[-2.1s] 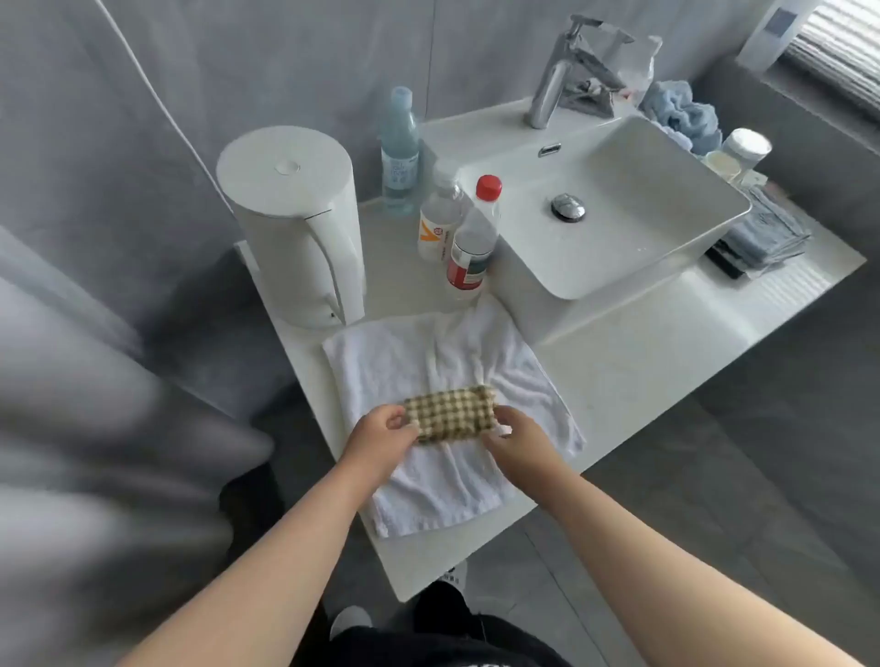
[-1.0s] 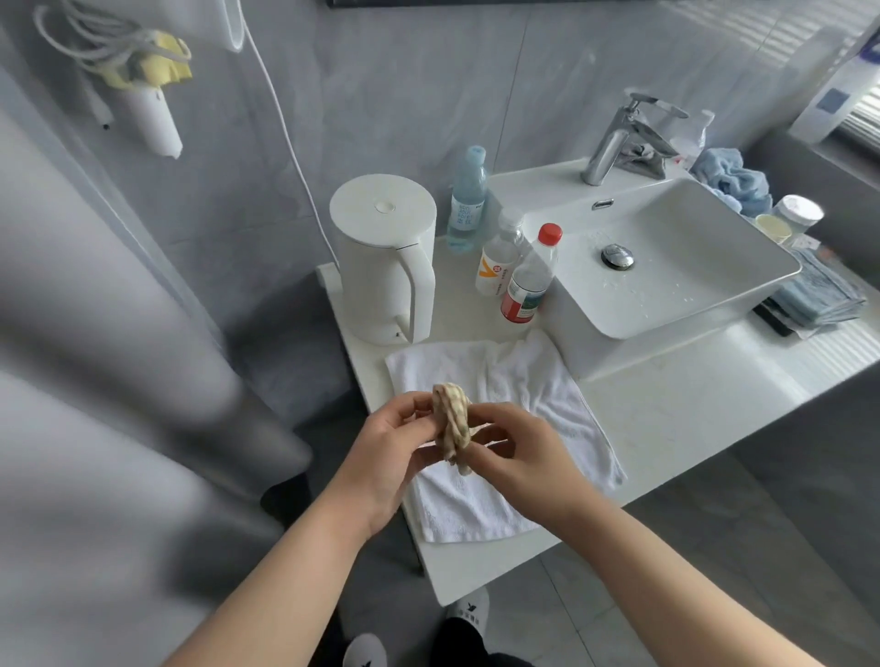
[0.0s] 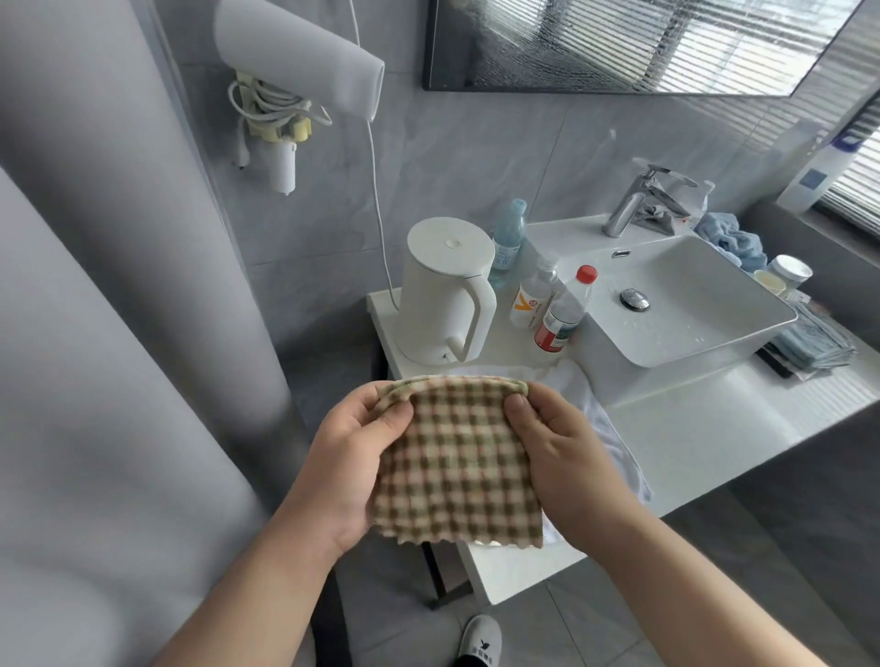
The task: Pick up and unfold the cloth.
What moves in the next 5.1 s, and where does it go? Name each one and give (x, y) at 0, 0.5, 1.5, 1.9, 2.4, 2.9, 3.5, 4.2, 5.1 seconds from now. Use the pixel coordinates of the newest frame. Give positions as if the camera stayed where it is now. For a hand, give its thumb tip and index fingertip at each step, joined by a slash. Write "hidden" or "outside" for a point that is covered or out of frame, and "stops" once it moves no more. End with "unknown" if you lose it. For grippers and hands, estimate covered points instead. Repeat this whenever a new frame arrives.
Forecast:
checkered beige and green cloth: (457, 462) (436, 438) (489, 419) (464, 415) (463, 430) (476, 408) (437, 420) (447, 428) (508, 414)
left hand: (415, 404)/(431, 398) (390, 406)/(398, 370) (429, 399)/(428, 412) (438, 395)/(410, 345) (417, 392)/(434, 362) (423, 378)/(431, 376) (411, 388)/(414, 361) (409, 434)/(433, 375) (502, 425)/(518, 434)
right hand: (505, 394)/(481, 410) (486, 410)/(475, 365) (527, 422)/(495, 391) (510, 420)/(504, 370) (505, 416)/(492, 372) (524, 386)/(505, 373) (462, 391)/(449, 370) (481, 437)/(459, 397) (538, 376)/(503, 368)

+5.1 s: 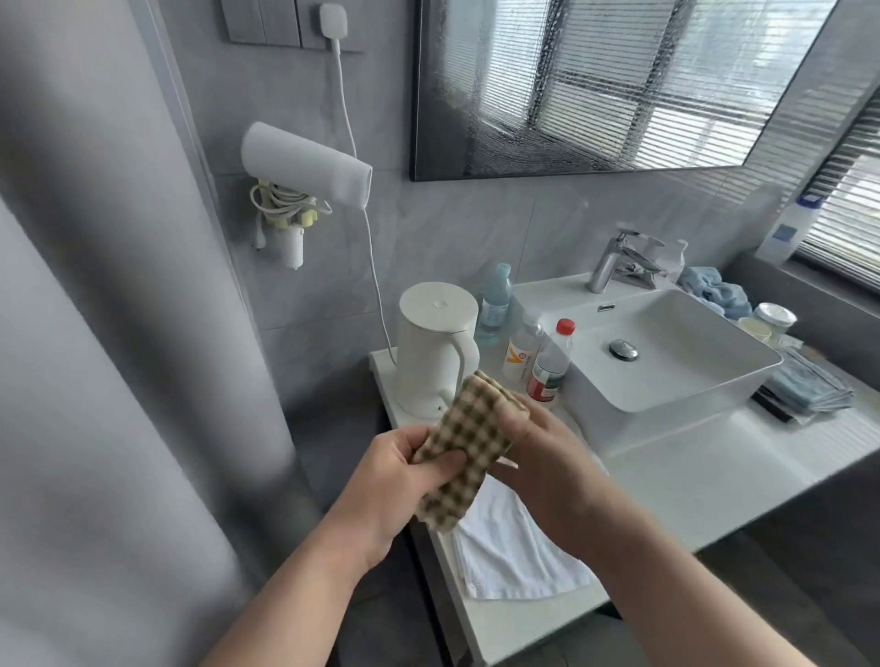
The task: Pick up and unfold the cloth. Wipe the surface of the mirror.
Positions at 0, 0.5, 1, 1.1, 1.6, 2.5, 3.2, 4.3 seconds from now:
checkered beige and green cloth: (466, 444) (505, 412) (451, 352) (438, 328) (434, 175) outside outside outside
left hand: (464, 456)/(474, 461) (496, 436)/(484, 421) (430, 367)/(439, 365) (420, 338)/(431, 340) (388, 150)/(392, 152) outside outside outside
right hand: (484, 407)/(464, 405) (512, 388)/(515, 374) (474, 313)/(451, 317) (461, 295)/(438, 295) (457, 131)/(438, 147) outside outside outside

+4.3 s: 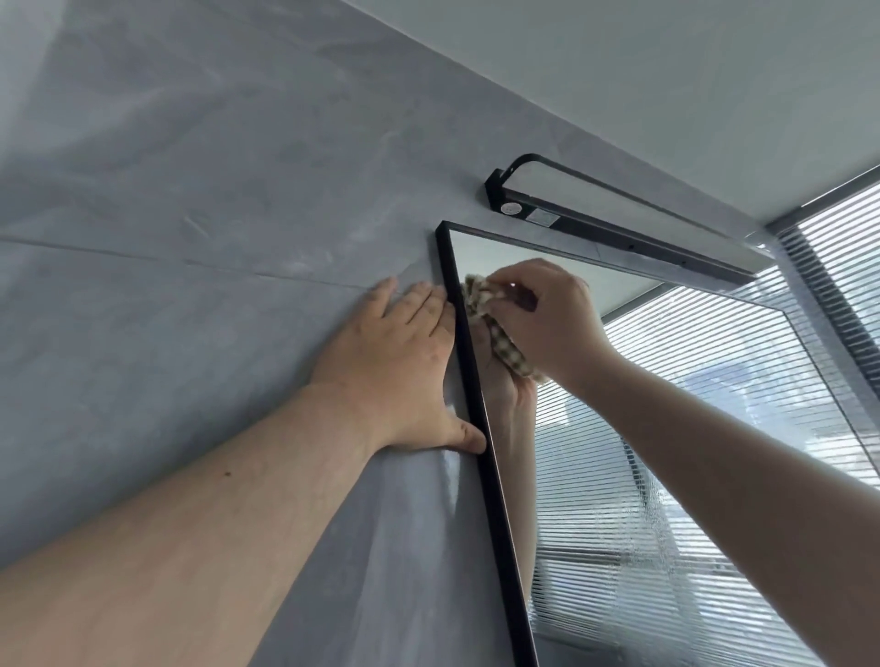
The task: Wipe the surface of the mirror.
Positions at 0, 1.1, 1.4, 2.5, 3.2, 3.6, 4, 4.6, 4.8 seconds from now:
checkered beige and green cloth: (503, 338) (477, 306) (483, 319) (487, 360) (479, 275) (486, 309) (489, 369) (508, 341) (506, 402)
right hand: (489, 297)/(487, 281) (485, 267)/(474, 245) (490, 280)/(479, 262) (483, 310)/(475, 299) (494, 233)/(478, 230) (495, 267)/(485, 266) (506, 328)/(496, 332) (522, 301)/(509, 307) (517, 359)/(506, 356)

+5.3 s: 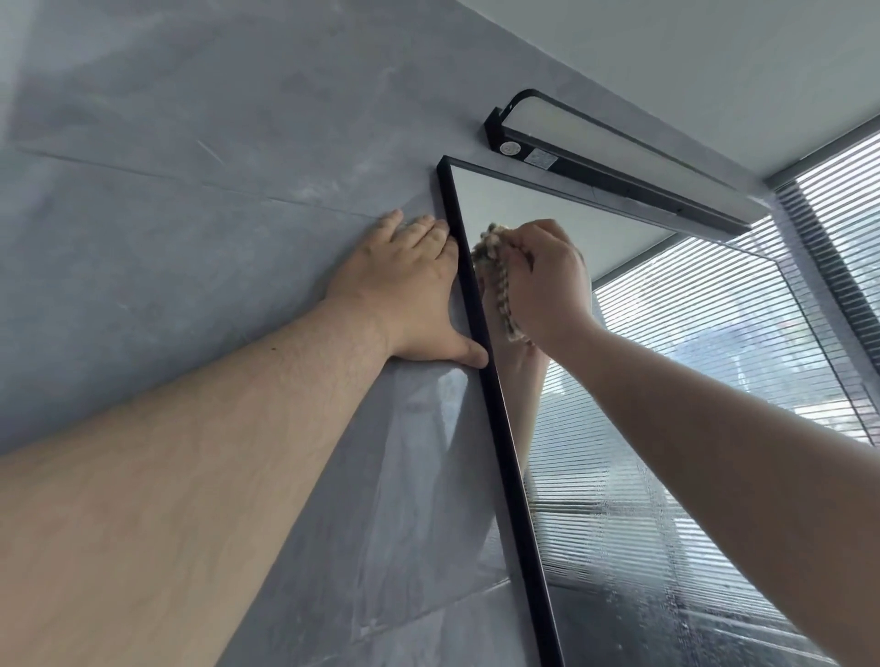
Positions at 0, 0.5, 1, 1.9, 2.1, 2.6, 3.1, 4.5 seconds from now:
checkered beige and green cloth: (502, 282) (505, 287) (511, 351) (516, 385) (524, 402) (512, 286) (516, 393) (569, 319)
left hand: (494, 354)/(455, 226) (493, 356)/(454, 227) (495, 355)/(454, 223) (500, 355)/(451, 226) (501, 353)/(451, 228) (499, 353)/(455, 226) (497, 357)/(455, 226) (501, 379)/(459, 244)
right hand: (516, 243)/(501, 246) (519, 248)/(507, 245) (518, 312)/(508, 307) (520, 344)/(498, 337) (540, 371)/(504, 357) (517, 247)/(501, 242) (533, 394)/(515, 375) (570, 283)/(558, 272)

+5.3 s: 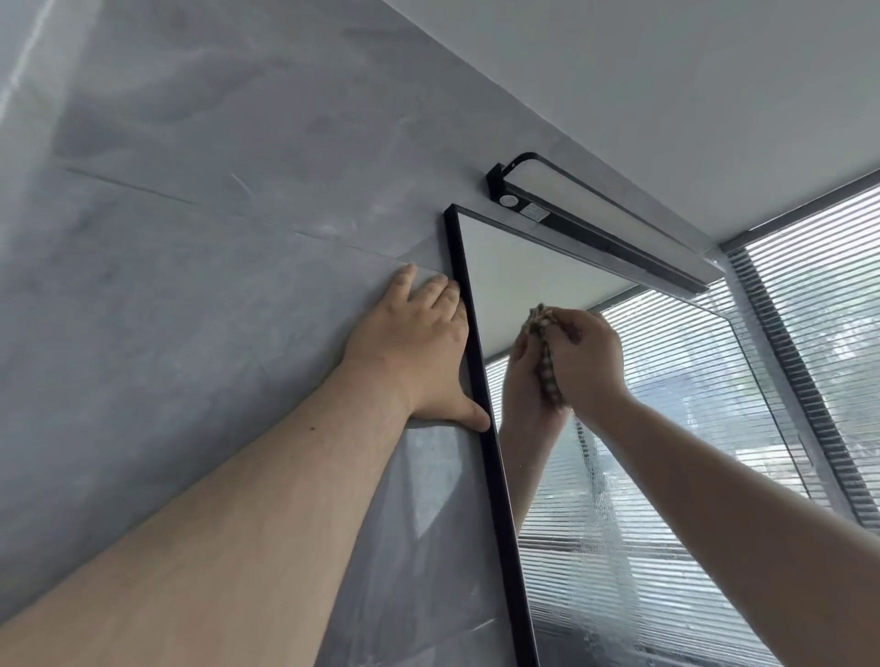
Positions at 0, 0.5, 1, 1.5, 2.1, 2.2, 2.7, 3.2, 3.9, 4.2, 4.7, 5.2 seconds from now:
checkered beige and green cloth: (546, 356) (509, 398) (491, 360) (473, 273) (484, 340) (492, 378) (478, 275) (496, 399) (542, 390) (493, 393) (585, 408) (503, 427)
left hand: (498, 418)/(463, 286) (497, 419)/(463, 285) (498, 417)/(464, 284) (496, 415)/(464, 285) (497, 415)/(465, 288) (497, 417)/(462, 286) (494, 420)/(462, 286) (500, 420)/(462, 287) (497, 420)/(462, 287) (498, 420)/(463, 301) (506, 461)/(468, 320) (509, 460)/(471, 321)
right hand: (547, 324)/(540, 312) (528, 396)/(506, 370) (497, 354)/(488, 336) (480, 265)/(472, 251) (490, 329)/(475, 307) (499, 369)/(482, 343) (480, 238)/(468, 224) (493, 358)/(487, 347) (553, 346)/(549, 345) (500, 348)/(495, 341) (606, 370)/(598, 366) (510, 389)/(503, 370)

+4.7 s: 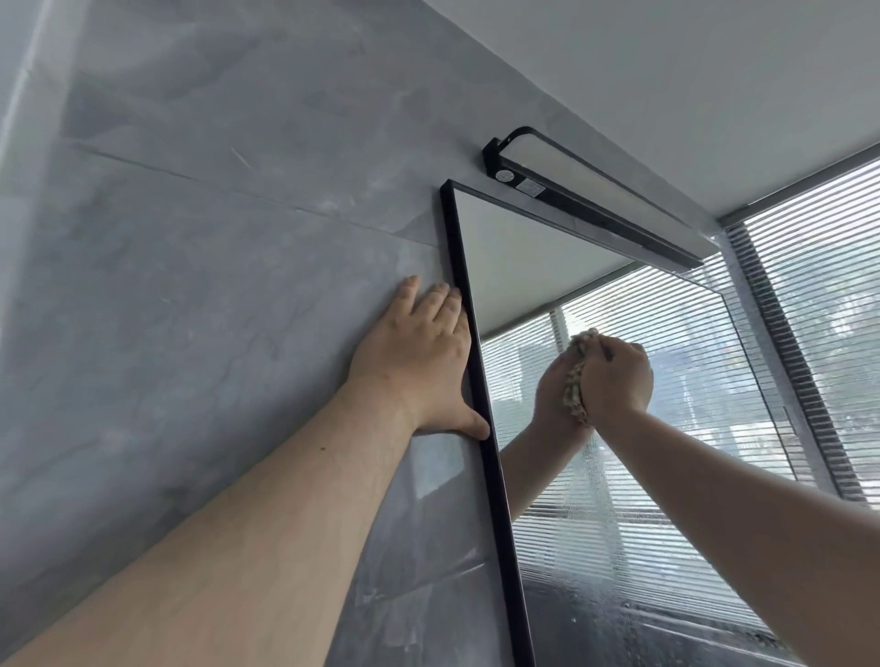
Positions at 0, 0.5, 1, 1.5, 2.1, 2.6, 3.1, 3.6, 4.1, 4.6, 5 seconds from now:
checkered beige and green cloth: (575, 378) (495, 394) (515, 499) (501, 461) (581, 470) (555, 496) (529, 542) (530, 572) (576, 582) (575, 603) (593, 535)
left hand: (497, 424)/(463, 294) (500, 424)/(465, 295) (498, 427)/(464, 306) (505, 472)/(472, 343) (510, 479)/(466, 354) (505, 484)/(468, 355) (507, 484)/(468, 356) (505, 482)/(469, 356) (515, 522)/(472, 377) stops
right hand: (595, 342)/(588, 338) (502, 359)/(496, 341) (526, 483)/(512, 454) (514, 434)/(503, 413) (601, 440)/(586, 434) (572, 495)/(559, 476) (551, 563)/(531, 536) (550, 582)/(528, 560) (586, 554)/(567, 534) (588, 566)/(576, 549) (622, 499)/(608, 486)

